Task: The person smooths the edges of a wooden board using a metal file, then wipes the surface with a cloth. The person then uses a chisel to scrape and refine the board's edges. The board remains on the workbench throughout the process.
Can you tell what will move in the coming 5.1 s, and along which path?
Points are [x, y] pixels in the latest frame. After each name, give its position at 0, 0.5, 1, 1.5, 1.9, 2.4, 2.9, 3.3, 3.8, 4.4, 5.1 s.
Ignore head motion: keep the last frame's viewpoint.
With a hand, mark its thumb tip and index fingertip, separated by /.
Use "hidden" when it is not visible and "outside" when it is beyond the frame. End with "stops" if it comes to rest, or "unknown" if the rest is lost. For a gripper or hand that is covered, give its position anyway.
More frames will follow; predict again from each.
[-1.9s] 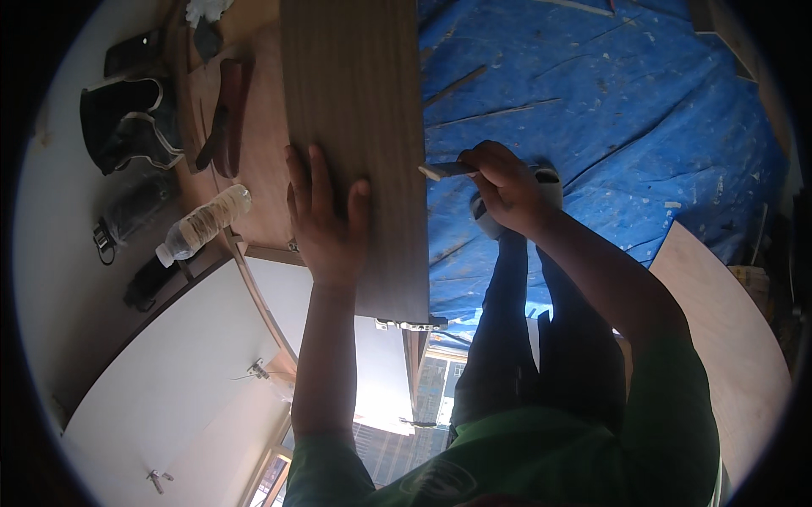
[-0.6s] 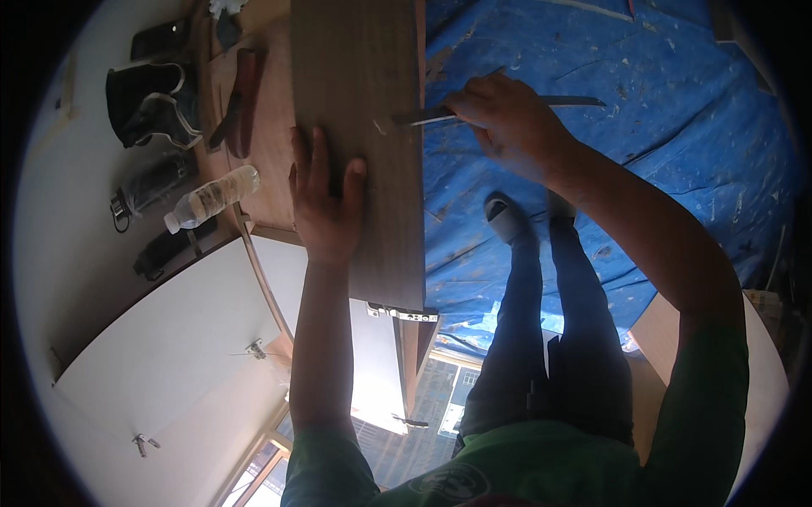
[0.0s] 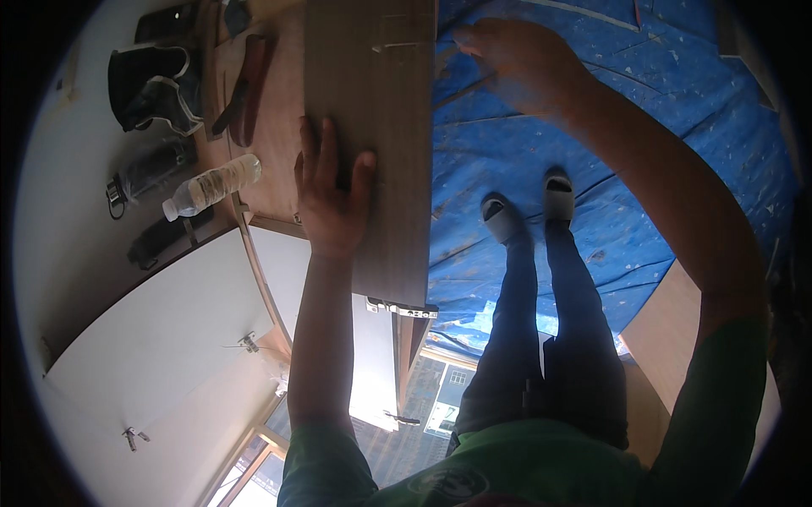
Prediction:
long flat metal file: [488, 42] [490, 97] [489, 150] [484, 270] [536, 205] [535, 274] [650, 286] [698, 309] [751, 207] outside outside
left hand: [369, 155]/[327, 122] [371, 152]/[331, 118] [367, 157]/[326, 122] [371, 158]/[329, 119] [458, 356]/[473, 327] [525, 303]/[497, 246] [521, 307]/[528, 259] [452, 194]/[445, 135] outside [444, 58]/[435, 8] [443, 108]/[416, 52]
right hand: [467, 55]/[469, 55] [457, 16]/[448, 9] [466, 150]/[461, 142] [471, 280]/[463, 272] [517, 186]/[517, 192] [523, 260]/[516, 260] [633, 260]/[635, 268] [683, 296]/[686, 303] [730, 179]/[730, 191] outside outside

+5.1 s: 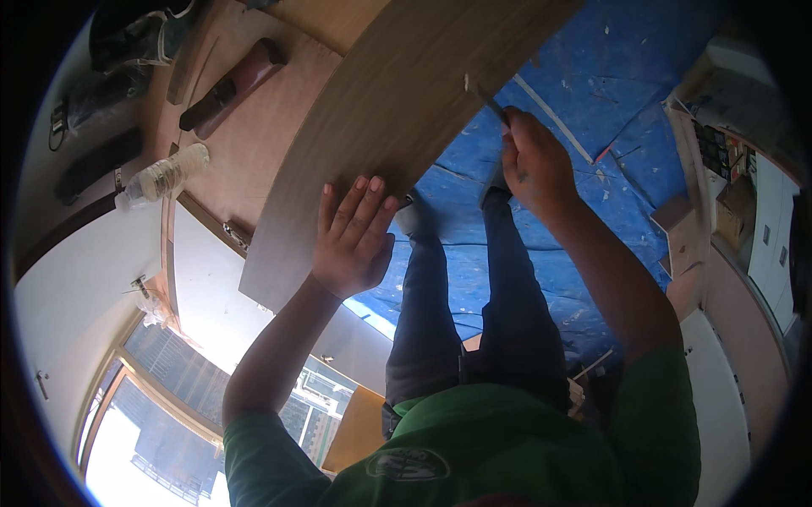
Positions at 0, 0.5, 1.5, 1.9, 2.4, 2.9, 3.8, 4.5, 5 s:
long flat metal file: [514, 129] [548, 90] [447, 261] [592, 164] [591, 197] [603, 190] outside hidden hidden
small dark sandpaper piece: outside outside outside outside outside outside outside [262, 7] [351, 70]
left hand: [379, 230]/[388, 192] [340, 220]/[317, 170] [333, 187]/[316, 150] [428, 209]/[440, 166] [513, 96]/[540, 45] [556, 45]/[582, 1] [452, 172]/[478, 125] [459, 172]/[481, 126] [340, 298]/[356, 281]
right hand: [503, 136]/[506, 125] [535, 99]/[537, 99] [417, 246]/[425, 229] [597, 117]/[572, 125] [597, 158]/[571, 166] [611, 149]/[590, 154] outside outside outside

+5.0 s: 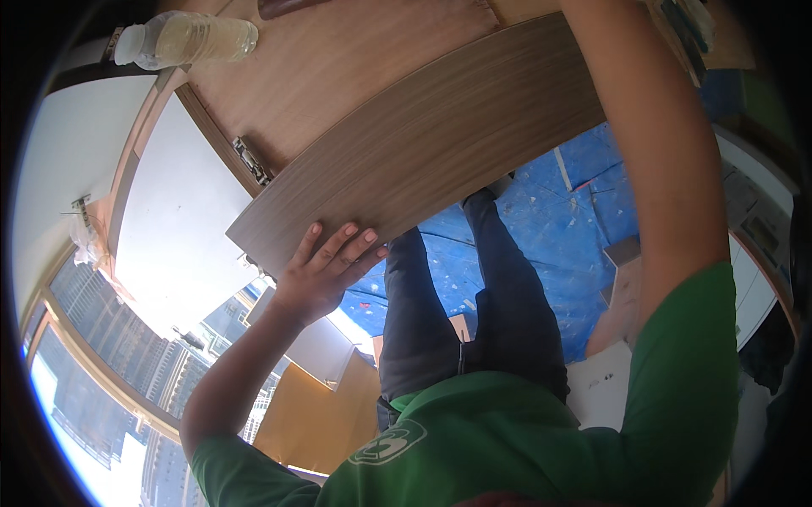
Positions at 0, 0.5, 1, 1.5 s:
small dark sandpaper piece: [516, 36] [574, 203] [419, 217] [384, 227]
left hand: [348, 265]/[380, 248] [386, 173]/[398, 121] [373, 155]/[386, 106] [368, 150]/[380, 99]
right hand: outside [578, 192]/[583, 170] [424, 213]/[416, 193] [385, 206]/[393, 201]

